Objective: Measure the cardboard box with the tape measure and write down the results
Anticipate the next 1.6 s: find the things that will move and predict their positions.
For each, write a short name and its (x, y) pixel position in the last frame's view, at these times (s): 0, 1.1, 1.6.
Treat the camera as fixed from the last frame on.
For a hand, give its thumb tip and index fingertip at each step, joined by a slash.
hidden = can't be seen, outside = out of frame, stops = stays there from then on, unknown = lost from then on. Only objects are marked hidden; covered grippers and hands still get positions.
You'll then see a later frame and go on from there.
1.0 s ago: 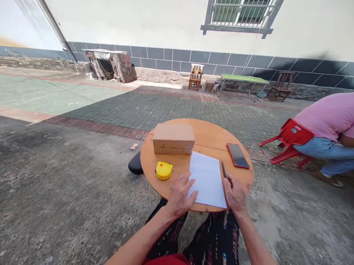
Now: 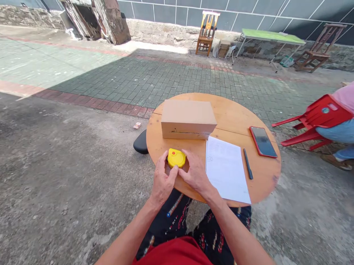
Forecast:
left hand: (175, 166)/(168, 153) (163, 124)/(165, 122) (164, 128)/(165, 127)
right hand: (178, 168)/(180, 151) (206, 122)/(210, 119) (220, 134)/(223, 130)

